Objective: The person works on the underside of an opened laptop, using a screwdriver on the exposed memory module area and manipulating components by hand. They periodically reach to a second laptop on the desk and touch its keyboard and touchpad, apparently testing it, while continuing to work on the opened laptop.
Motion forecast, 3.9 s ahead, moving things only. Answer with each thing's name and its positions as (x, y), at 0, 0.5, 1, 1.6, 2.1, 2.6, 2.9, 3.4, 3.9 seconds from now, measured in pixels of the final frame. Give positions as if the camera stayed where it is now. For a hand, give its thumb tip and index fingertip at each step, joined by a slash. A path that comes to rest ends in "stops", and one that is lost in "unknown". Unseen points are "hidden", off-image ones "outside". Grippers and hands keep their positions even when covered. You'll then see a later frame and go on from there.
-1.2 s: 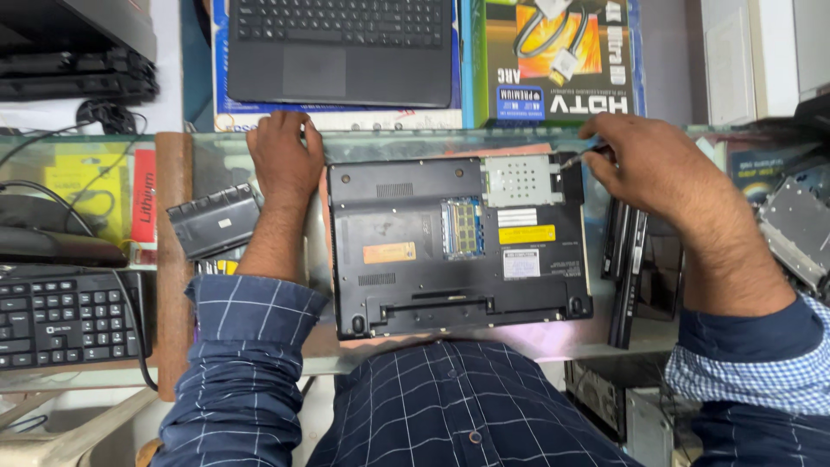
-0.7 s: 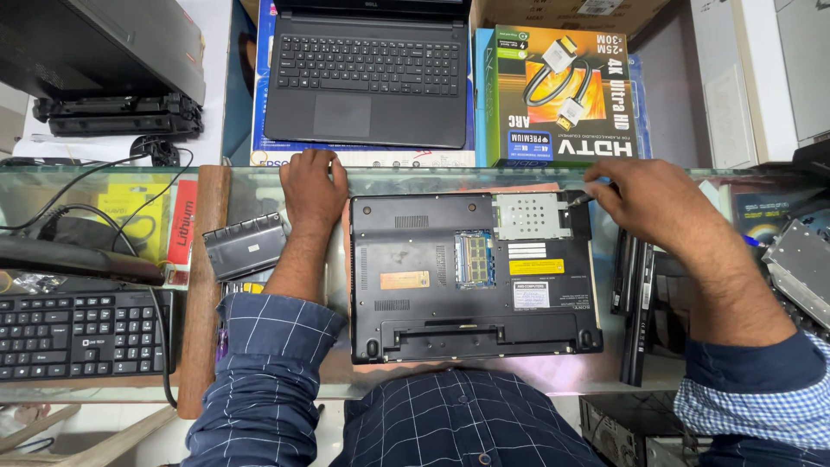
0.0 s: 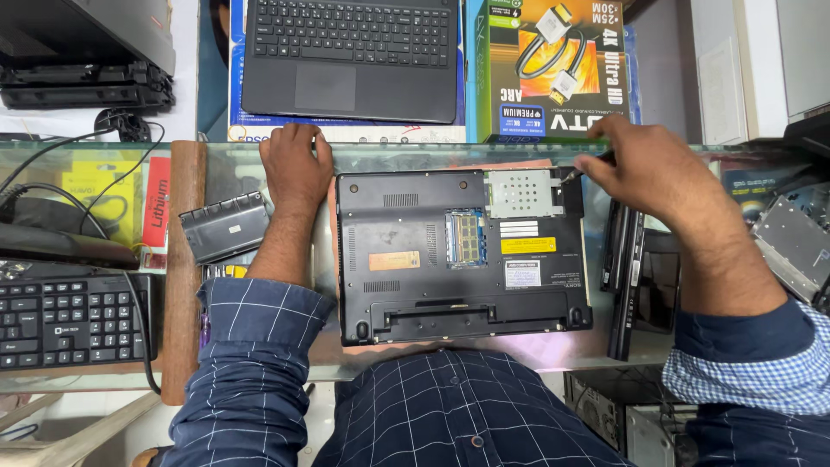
black screwdriver with red cap: (593, 163) (594, 160) (595, 159) (582, 162) (574, 164) (472, 228) (514, 208) (526, 226) (528, 245)
left hand: (320, 139)/(317, 134) (322, 137)/(319, 133) (322, 136)/(318, 132) (314, 148)/(309, 131) (359, 211)/(354, 190) (364, 266)/(368, 261) (285, 279)/(280, 271) (298, 191)/(287, 174) (359, 113)/(338, 94)
right hand: (587, 160)/(599, 145) (583, 164)/(597, 151) (588, 166)/(602, 149) (587, 154)/(595, 144) (583, 181)/(586, 154) (485, 235)/(483, 216) (518, 211)/(523, 198) (537, 213)/(544, 191) (536, 234)/(543, 210)

